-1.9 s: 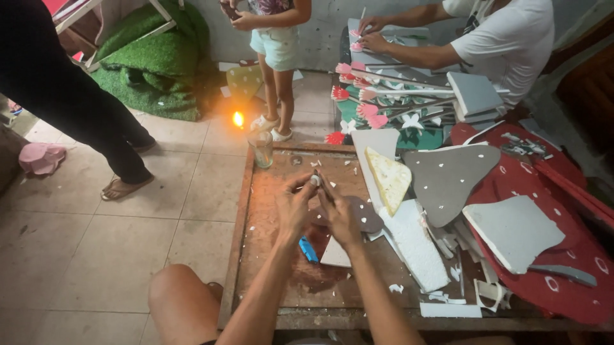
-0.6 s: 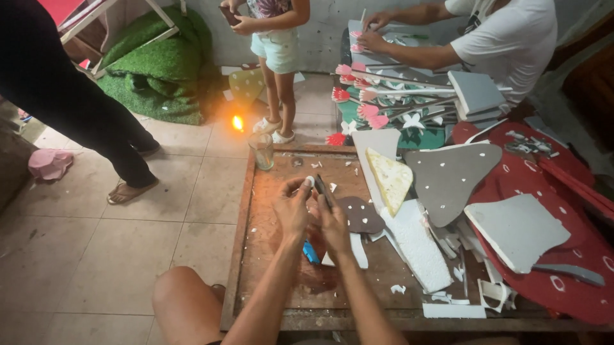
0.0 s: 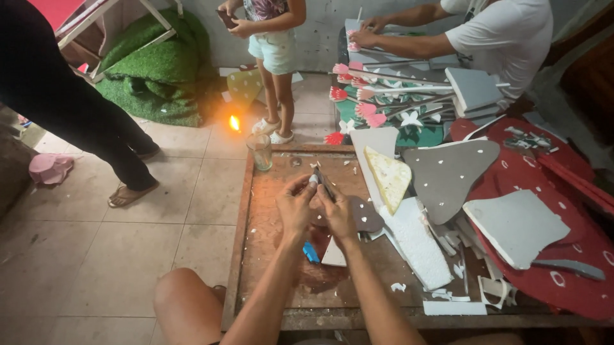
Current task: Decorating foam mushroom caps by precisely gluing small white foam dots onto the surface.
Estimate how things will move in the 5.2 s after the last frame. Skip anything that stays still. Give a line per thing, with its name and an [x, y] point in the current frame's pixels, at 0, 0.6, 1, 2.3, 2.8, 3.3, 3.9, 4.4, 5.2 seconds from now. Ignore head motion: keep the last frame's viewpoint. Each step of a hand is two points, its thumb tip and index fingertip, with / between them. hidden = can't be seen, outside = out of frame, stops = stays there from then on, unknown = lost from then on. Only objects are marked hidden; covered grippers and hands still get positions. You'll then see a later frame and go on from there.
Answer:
right hand: [319, 186]/[313, 178] [322, 180]/[319, 163] [319, 189]/[318, 172] [321, 187]/[318, 171] [329, 185]/[320, 175] [320, 189]/[319, 176] [309, 196]/[311, 178] [316, 187]/[312, 171] [319, 188]/[313, 177]

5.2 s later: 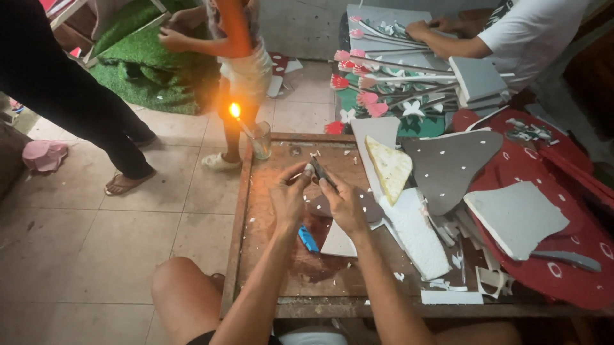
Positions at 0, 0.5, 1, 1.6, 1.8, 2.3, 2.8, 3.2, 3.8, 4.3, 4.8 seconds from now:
small round white foam piece: [309, 168] [310, 172] [307, 173] [309, 173] [309, 172] [296, 176] [276, 183] [285, 207] [293, 212] stops
dark sandpaper square: [321, 172] [326, 171] [320, 166] [319, 169] [323, 170] [353, 170] [357, 172] stops
blue utility knife: [307, 240] [307, 240] [307, 240] [307, 240] [307, 240] [307, 240] [294, 218] [307, 215] [305, 223] [302, 227] [301, 228]
left hand: [315, 173]/[308, 164] [314, 175]/[306, 170] [310, 172]/[293, 168] [312, 177]/[293, 166] [307, 174]/[287, 157] [297, 177]/[290, 163] [279, 184]/[270, 178] [290, 212]/[284, 204] [294, 212]/[293, 209] stops
right hand: [317, 180]/[311, 168] [330, 176]/[318, 165] [332, 176]/[316, 163] [333, 176]/[314, 165] [327, 177]/[312, 166] [359, 166]/[379, 157] [294, 234]/[304, 219] [314, 229]/[313, 225] [308, 238]/[309, 220] [307, 257]/[309, 226] [309, 256]/[305, 228]

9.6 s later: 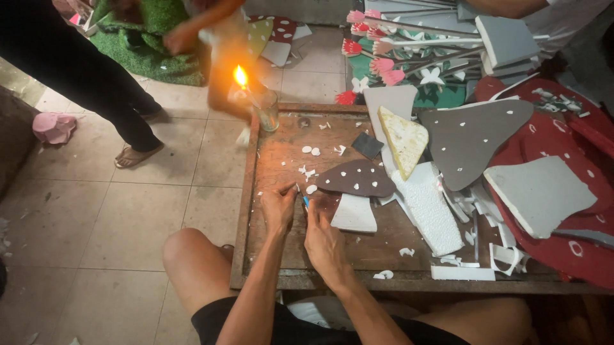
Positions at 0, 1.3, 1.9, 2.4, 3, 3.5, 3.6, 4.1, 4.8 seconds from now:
blue utility knife: [306, 201] [303, 198] [304, 204] [340, 204] [348, 212] [347, 214] [347, 213] [344, 211] [376, 210]
left hand: [296, 189]/[296, 184] [296, 189]/[295, 187] [297, 186]/[295, 186] [311, 194]/[306, 191] [306, 190]/[306, 186] [310, 151]/[307, 137] [304, 141]/[302, 136] [302, 180]/[306, 180] [322, 182]/[313, 182]
right hand: [314, 228]/[312, 203] [316, 225]/[310, 198] [316, 229]/[311, 204] [342, 219]/[345, 203] [348, 227]/[352, 208] [349, 231]/[352, 211] [349, 229]/[353, 211] [346, 227]/[349, 207] [370, 219]/[382, 213]

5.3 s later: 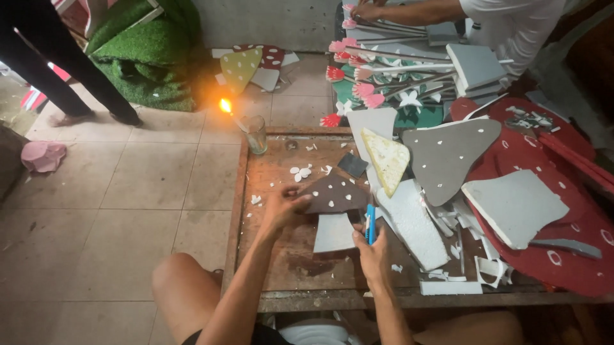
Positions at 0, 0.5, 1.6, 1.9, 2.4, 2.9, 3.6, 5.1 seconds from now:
blue utility knife: [370, 224] [356, 211] [348, 219] stops
brown-capped foam mushroom with white stem: [333, 196] [304, 212] [309, 201] [309, 201] [309, 199] stops
yellow foam mushroom cap: [387, 160] [387, 160] [387, 160] [387, 160] [387, 160] [387, 160] [383, 154] [325, 169]
long smooth pale foam stem: [371, 124] [371, 124] [371, 124] [371, 124] [371, 124] [371, 124] [371, 124] [447, 77]
textured white foam stem: [413, 225] [413, 225] [413, 225] [413, 225] [413, 225] [410, 215] [388, 214] [393, 230]
left hand: [308, 199]/[302, 188] [286, 213]/[281, 204] [292, 207]/[286, 200] [289, 208]/[285, 200] [286, 202]/[285, 197] [275, 202]/[281, 196] stops
right hand: [355, 235]/[364, 224] [346, 219]/[353, 214] [364, 214]/[371, 236] [384, 223]/[393, 231] [370, 212]/[376, 229] [384, 218]/[391, 211] [381, 179]/[407, 163] [417, 126]/[429, 122]

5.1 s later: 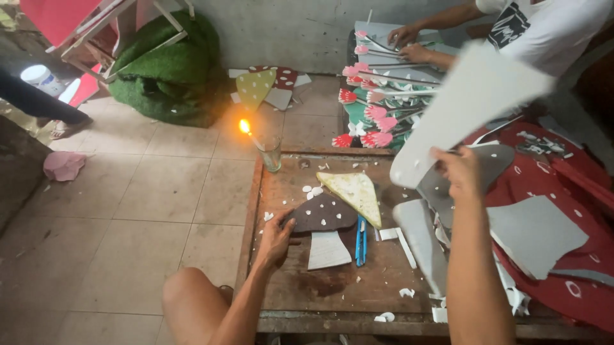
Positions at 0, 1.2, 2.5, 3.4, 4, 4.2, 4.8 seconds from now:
brown-capped foam mushroom with white stem: [322, 215] [322, 216] [325, 211] [329, 190] [319, 231] [324, 236] [317, 231]
yellow foam mushroom cap: [354, 193] [354, 193] [354, 193] [354, 193] [350, 194] [343, 188] [373, 168]
long smooth pale foam stem: [465, 105] [486, 96] [436, 203] [454, 203] stops
left hand: [295, 221]/[295, 209] [294, 224]/[296, 210] [296, 211]/[296, 201] [303, 193]/[294, 185] [291, 232]/[284, 227] [298, 233]/[291, 226] [292, 225]/[288, 217]
right hand: [433, 150]/[445, 146] [490, 114]/[495, 107] [427, 166]/[416, 163] [357, 191]/[361, 185] [377, 200]/[378, 194] [352, 206]/[360, 185] [375, 183]/[387, 177]

